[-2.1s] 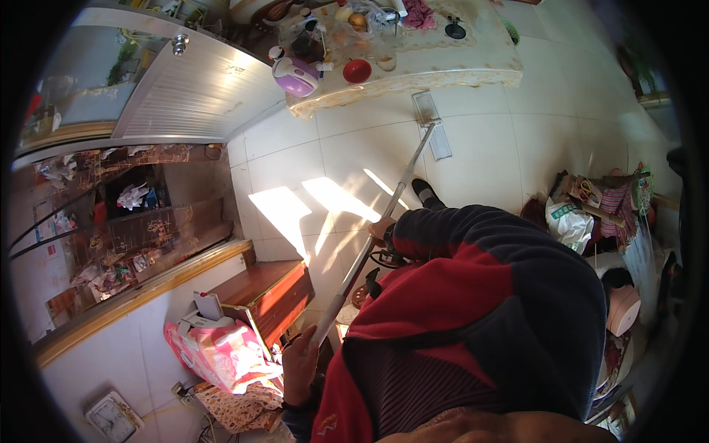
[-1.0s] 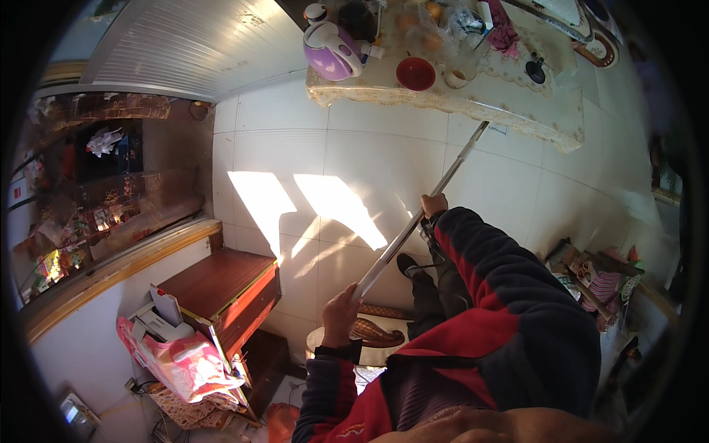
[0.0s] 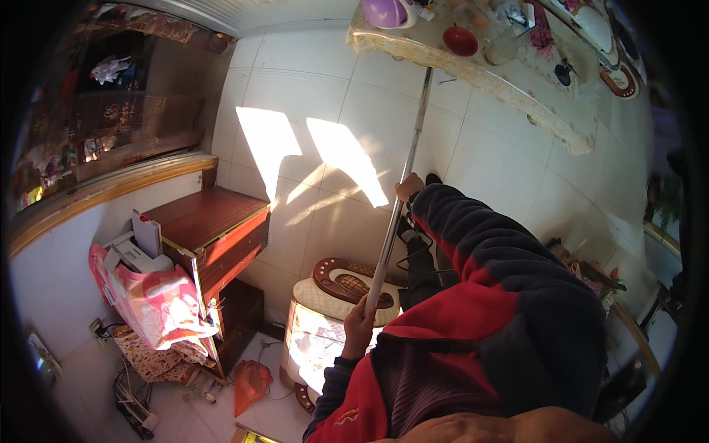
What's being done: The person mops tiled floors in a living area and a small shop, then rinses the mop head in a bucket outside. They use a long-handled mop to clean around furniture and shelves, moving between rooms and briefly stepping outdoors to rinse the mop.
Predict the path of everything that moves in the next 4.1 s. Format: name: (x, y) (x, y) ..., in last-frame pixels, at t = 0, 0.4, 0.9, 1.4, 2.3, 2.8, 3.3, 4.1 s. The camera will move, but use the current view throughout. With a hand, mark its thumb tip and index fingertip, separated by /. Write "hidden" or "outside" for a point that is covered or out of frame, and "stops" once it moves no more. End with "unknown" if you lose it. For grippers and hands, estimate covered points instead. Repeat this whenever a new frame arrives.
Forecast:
long-handled flat mop: (403, 189) (396, 237) (394, 267) (458, 214) (441, 223) (542, 213) (460, 175) (411, 181)
left hand: (372, 307)/(368, 295) (359, 364)/(355, 351) (336, 400)/(330, 382) (382, 329)/(388, 308) (318, 434)/(310, 413) (519, 240)/(525, 217) (335, 246)/(340, 213) (158, 251)/(166, 230)
right hand: (397, 184)/(409, 184) (394, 240)/(397, 237) (383, 255)/(389, 270) (439, 194)/(444, 202) (395, 204)/(397, 221) (514, 194)/(506, 203) (425, 166)/(426, 169) (392, 148)/(378, 166)

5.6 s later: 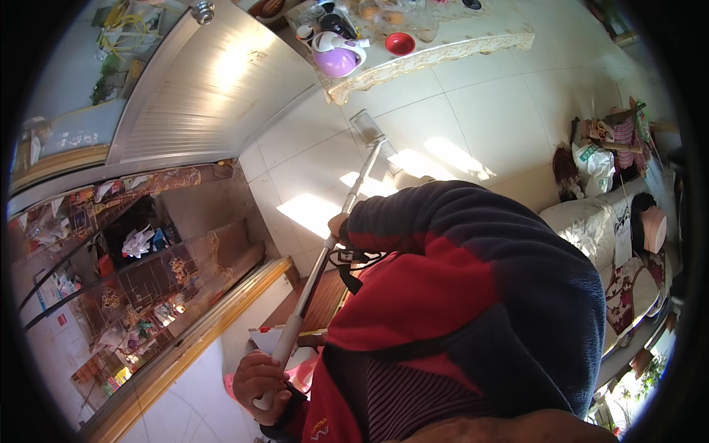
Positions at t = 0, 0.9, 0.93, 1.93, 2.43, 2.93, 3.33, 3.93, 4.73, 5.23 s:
long-handled flat mop: (337, 228) (385, 130) (381, 131) (227, 200) (195, 184) (197, 184) (160, 199) (247, 195) (287, 248) (193, 204)
left hand: (297, 388)/(285, 384) (320, 226)/(309, 218) (313, 227)/(302, 220) (149, 274)/(148, 273) (122, 232)/(121, 232) (128, 225)/(125, 220) (88, 235)/(90, 234) (150, 198)/(152, 195) (196, 237)/(199, 229) (111, 221)/(110, 216)
right hand: (336, 236)/(341, 235) (394, 124)/(397, 135) (391, 128)/(395, 137) (274, 204)/(277, 204) (239, 184)/(242, 184) (242, 171)/(245, 171) (179, 189)/(181, 195) (285, 175)/(275, 178) (320, 230)/(315, 233) (213, 185)/(212, 191)

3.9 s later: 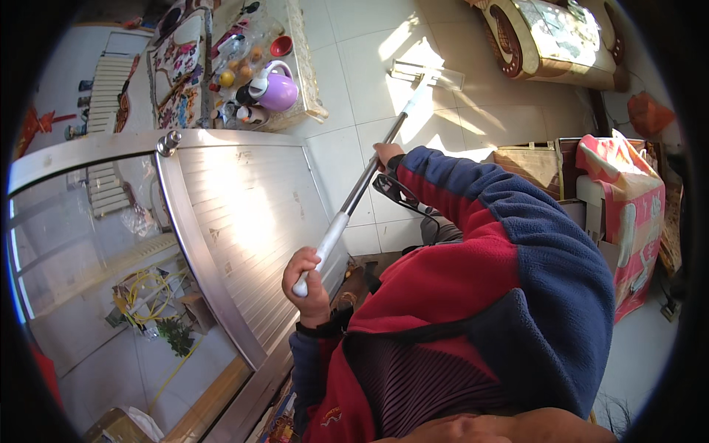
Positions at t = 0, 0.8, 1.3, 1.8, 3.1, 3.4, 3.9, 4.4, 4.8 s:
long-handled flat mop: (378, 158) (457, 157) (367, 268) (391, 233) (342, 275) (377, 228) (513, 146) (488, 165) (432, 212)
left hand: (313, 272)/(311, 270) (405, 235)/(396, 227) (316, 390)/(309, 387) (322, 356)/(316, 353) (314, 410)/(305, 409) (324, 377)/(311, 368) (479, 193)/(475, 186) (450, 224)/(449, 218) (378, 326)/(372, 326)
right hand: (375, 145)/(375, 158) (448, 148)/(451, 156) (360, 257)/(366, 263) (383, 206)/(383, 216) (347, 257)/(346, 254) (366, 199)/(371, 209) (502, 129)/(501, 134) (473, 152)/(473, 161) (428, 200)/(430, 200)

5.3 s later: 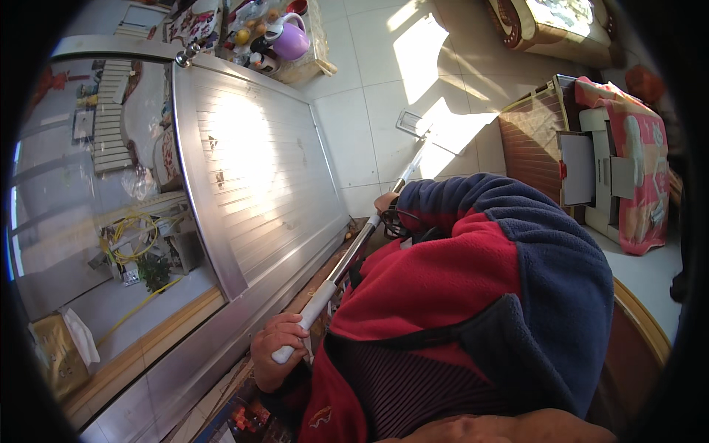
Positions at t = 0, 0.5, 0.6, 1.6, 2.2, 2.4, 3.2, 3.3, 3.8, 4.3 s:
long-handled flat mop: (379, 214) (360, 197) (357, 184) (340, 287) (340, 338) (342, 307) (374, 263) (371, 279) (355, 346) (381, 308)
left hand: (311, 344)/(299, 345) (296, 337)/(282, 333) (306, 322)/(290, 320) (332, 397)/(327, 398) outside/(306, 440) (306, 414)/(305, 416) (348, 377)/(338, 378) (342, 388)/(336, 390) (330, 441)/(323, 439) (331, 419)/(323, 415)
right hand: (379, 213)/(384, 213) (363, 182)/(367, 195) (358, 172)/(364, 185) (342, 256)/(350, 263) (341, 307)/(348, 313) (341, 277)/(347, 286) (379, 231)/(383, 231) (379, 250)/(382, 247) (365, 319)/(368, 314) (385, 259)/(387, 269)

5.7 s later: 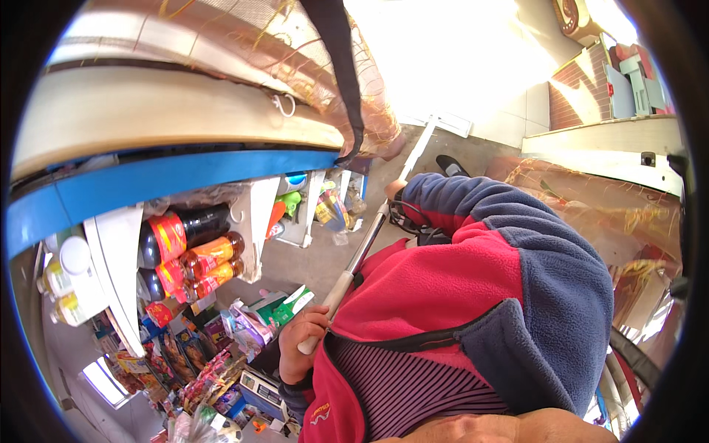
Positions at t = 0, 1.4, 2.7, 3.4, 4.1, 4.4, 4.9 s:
long-handled flat mop: (387, 206) (400, 167) (374, 318) (397, 306) (374, 329) (359, 338) (353, 325)
left hand: (333, 334)/(322, 333) (364, 291)/(355, 291) outside/(319, 432) outside outside outside outside/(266, 436)
right hand: (390, 199)/(392, 197) (395, 158)/(402, 169) (385, 256)/(389, 264) (397, 256)/(400, 263) (373, 292)/(377, 304) (357, 309)/(361, 322) (354, 301)/(357, 313)

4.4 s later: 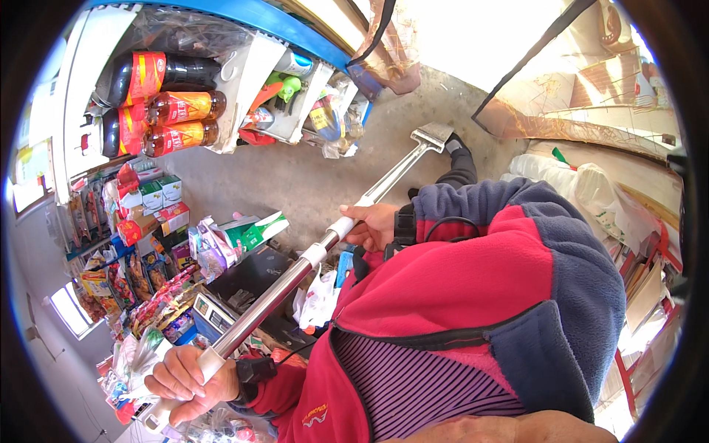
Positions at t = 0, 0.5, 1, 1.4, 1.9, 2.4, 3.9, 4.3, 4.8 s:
long-handled flat mop: (339, 229) (333, 217) (323, 210) (327, 212) (324, 248) (315, 268) (325, 246) (355, 323) (359, 343)
left hand: (176, 426)/(174, 395) (176, 367)/(185, 354) (202, 351)/(211, 342) (253, 341)/(266, 338) (267, 371)/(282, 363) (232, 333)/(245, 331) (264, 310)/(269, 318) (344, 373)/(354, 375) (363, 384)/(371, 382)
right hand: (340, 209)/(341, 227) (337, 203)/(338, 218) (342, 192)/(350, 207) (350, 159)/(360, 171) (371, 68)/(372, 75) (437, 30)/(432, 33) (442, 21)/(442, 24) (367, 77)/(369, 80) (332, 140)/(332, 140)

